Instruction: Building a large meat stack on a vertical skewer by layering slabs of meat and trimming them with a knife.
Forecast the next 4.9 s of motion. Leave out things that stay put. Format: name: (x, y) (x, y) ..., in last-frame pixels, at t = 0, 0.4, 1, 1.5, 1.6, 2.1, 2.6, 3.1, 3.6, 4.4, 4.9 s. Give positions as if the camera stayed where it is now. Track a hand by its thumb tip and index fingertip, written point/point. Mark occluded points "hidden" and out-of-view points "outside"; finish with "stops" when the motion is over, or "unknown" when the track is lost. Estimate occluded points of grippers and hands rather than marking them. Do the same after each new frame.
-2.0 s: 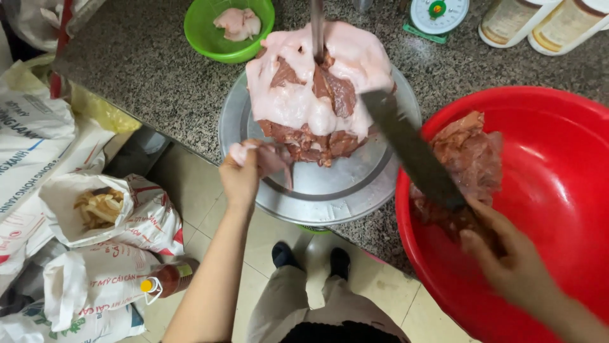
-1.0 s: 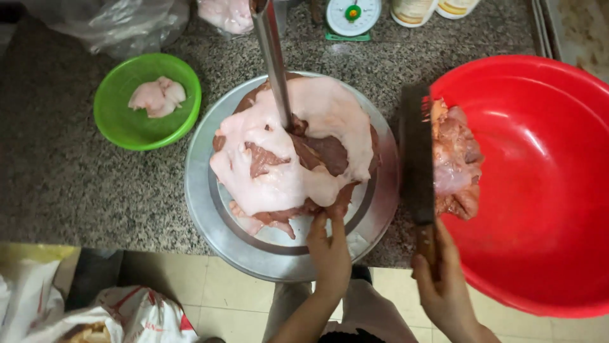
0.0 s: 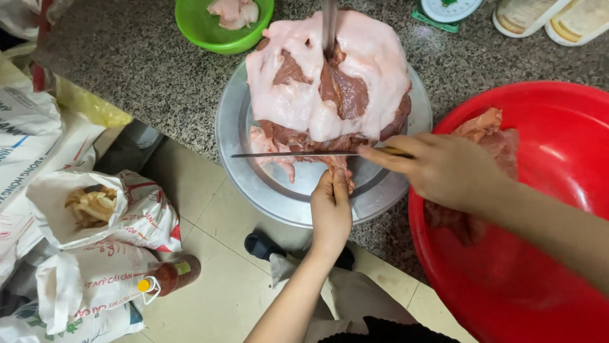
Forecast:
cleaver with wooden handle: (328, 153) (395, 156) (354, 162) (525, 169) (534, 166) (510, 171) (516, 161) (417, 169) (398, 174) (377, 179) (377, 179)
small reddish meat trimming: (340, 170) (333, 171) (312, 178) (350, 126) (346, 80) (355, 86) (353, 87) (346, 78) stops
sheet of pale pink fat: (287, 91) (287, 91) (287, 91) (287, 91) (287, 91) (287, 91) (287, 91) (287, 91) (287, 91) (279, 74) (281, 71)
left hand: (337, 172)/(351, 180) (328, 172)/(339, 187) (309, 179)/(321, 191) (348, 111)/(343, 136) (350, 76)/(340, 61) (342, 62)/(347, 58) (335, 55)/(333, 54) (226, 73)/(240, 68) (220, 132)/(231, 121) (304, 42)/(277, 19) (287, 21)/(306, 10)
right hand: (420, 166)/(365, 152) (474, 187)/(430, 156) (432, 179)/(397, 164) (529, 232)/(554, 200) (531, 231)/(560, 199) (520, 241)/(543, 209) (520, 233)/(544, 197) (402, 202)/(426, 162) (360, 196)/(383, 162) (367, 28)/(371, 23) (303, 23)/(323, 14)

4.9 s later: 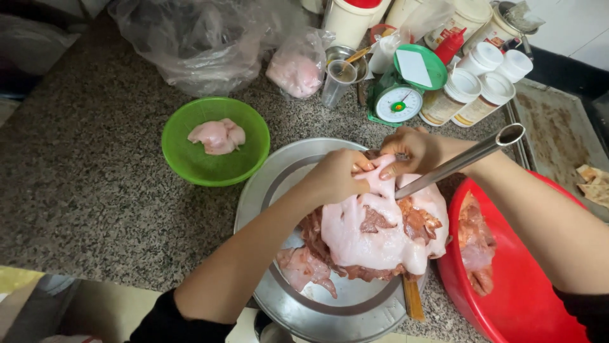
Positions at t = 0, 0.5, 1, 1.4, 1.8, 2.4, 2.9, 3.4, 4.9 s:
large meat slab with purplish membrane: (477, 243) (477, 243) (477, 243) (477, 243) (477, 243) (489, 244) (484, 244) (519, 254) (608, 284)
left hand: (368, 185)/(371, 169) (356, 171)/(356, 163) (342, 171)/(330, 158) (400, 228)/(402, 194) (376, 228)/(390, 212) (291, 270)/(264, 250) (361, 315)/(354, 301) (454, 304)/(454, 288) outside
right hand: (380, 184)/(387, 171) (384, 180)/(386, 171) (367, 161)/(368, 139) (460, 152)/(455, 141) (536, 265)/(532, 263) (478, 261)/(488, 229) (514, 220)/(506, 216) (576, 256)/(578, 253) outside

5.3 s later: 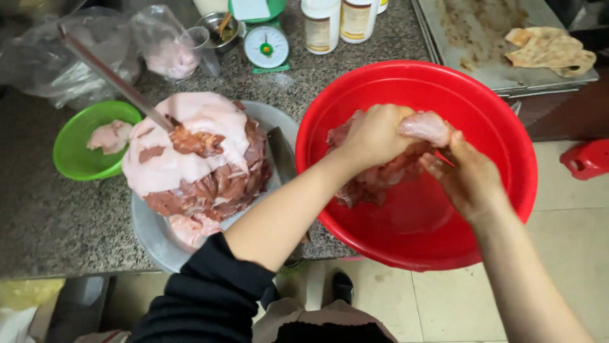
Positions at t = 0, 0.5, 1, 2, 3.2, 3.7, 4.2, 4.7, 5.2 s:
large meat slab with purplish membrane: (414, 133) (360, 75) (152, 45) (156, 114) (184, 142) (174, 144) (160, 134) (178, 136) (184, 140)
left hand: (424, 138)/(412, 137) (376, 9)/(367, 21) outside (58, 20)/(84, 38) (120, 150)/(132, 148) (128, 168)/(119, 147) (132, 143)/(139, 131) (143, 146)/(134, 143) (117, 164)/(124, 154)
right hand: (455, 134)/(443, 133) (385, 140)/(358, 126) (241, 67)/(230, 56) (231, 165)/(145, 120) (220, 123)/(227, 122) (170, 92)/(195, 92) (142, 158)/(141, 148) (139, 176)/(142, 159) (148, 183)/(151, 163)

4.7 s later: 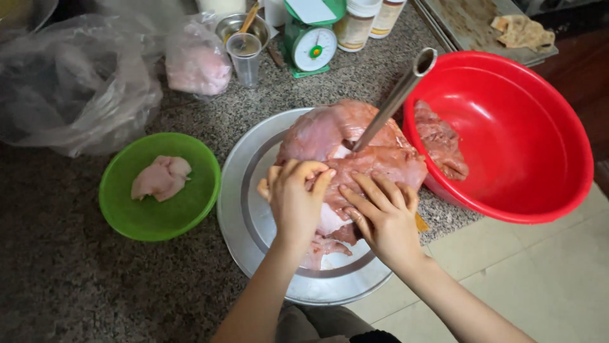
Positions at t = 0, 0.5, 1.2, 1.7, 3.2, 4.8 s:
large meat slab with purplish membrane: (352, 157) (357, 160) (367, 164) (355, 162) (364, 161) (356, 178)
left hand: (333, 175)/(323, 174) (321, 202)/(327, 188) (318, 216)/(325, 194) (287, 189)/(284, 196) (313, 186)/(316, 163) (340, 316)/(322, 303)
right hand: (347, 209)/(343, 189) (357, 213)/(356, 191) (363, 226)/(368, 220) (356, 198)/(360, 203) (352, 202)/(353, 200) (458, 130)/(462, 142)

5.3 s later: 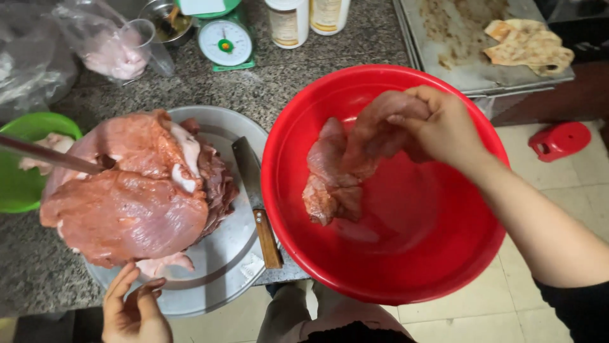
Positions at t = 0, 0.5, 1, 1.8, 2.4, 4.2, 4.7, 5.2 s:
ragged meat slice with a hole: (385, 129) (435, 173) (424, 171) (422, 174) (400, 180) (357, 205) stops
broad reddish meat slab: (331, 173) (331, 173) (331, 173) (331, 173) (331, 173) (402, 157) (224, 176) outside
left hand: (143, 285)/(138, 271) (260, 239)/(258, 222) (377, 143)/(386, 135) (388, 130)/(383, 130) (317, 180)/(327, 169) (183, 280)/(198, 269) (239, 171)/(278, 133) outside
right hand: (392, 117)/(395, 113) (440, 142)/(440, 129) (458, 148)/(469, 143) (448, 148)/(457, 140) (410, 152)/(409, 142) (442, 98)/(441, 88) unknown

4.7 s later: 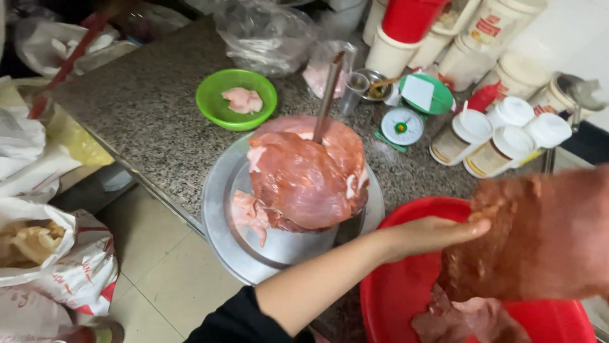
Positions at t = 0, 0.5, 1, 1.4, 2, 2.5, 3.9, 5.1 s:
cleaver with wooden handle: (354, 227) (354, 227) (354, 227) (343, 247) (364, 269) (340, 144) (335, 266) (300, 231)
broad reddish meat slab: (533, 233) (328, 58) (309, 80) (310, 78) (268, 52) (238, 33) (310, 88) (302, 109)
left hand: (489, 231)/(478, 224) (396, 52)/(397, 63) (339, 40)/(339, 57) (339, 33)/(345, 41) (330, 48)/(324, 49) (317, 47)/(323, 49) (368, 77)/(384, 77) (352, 114)/(358, 111)

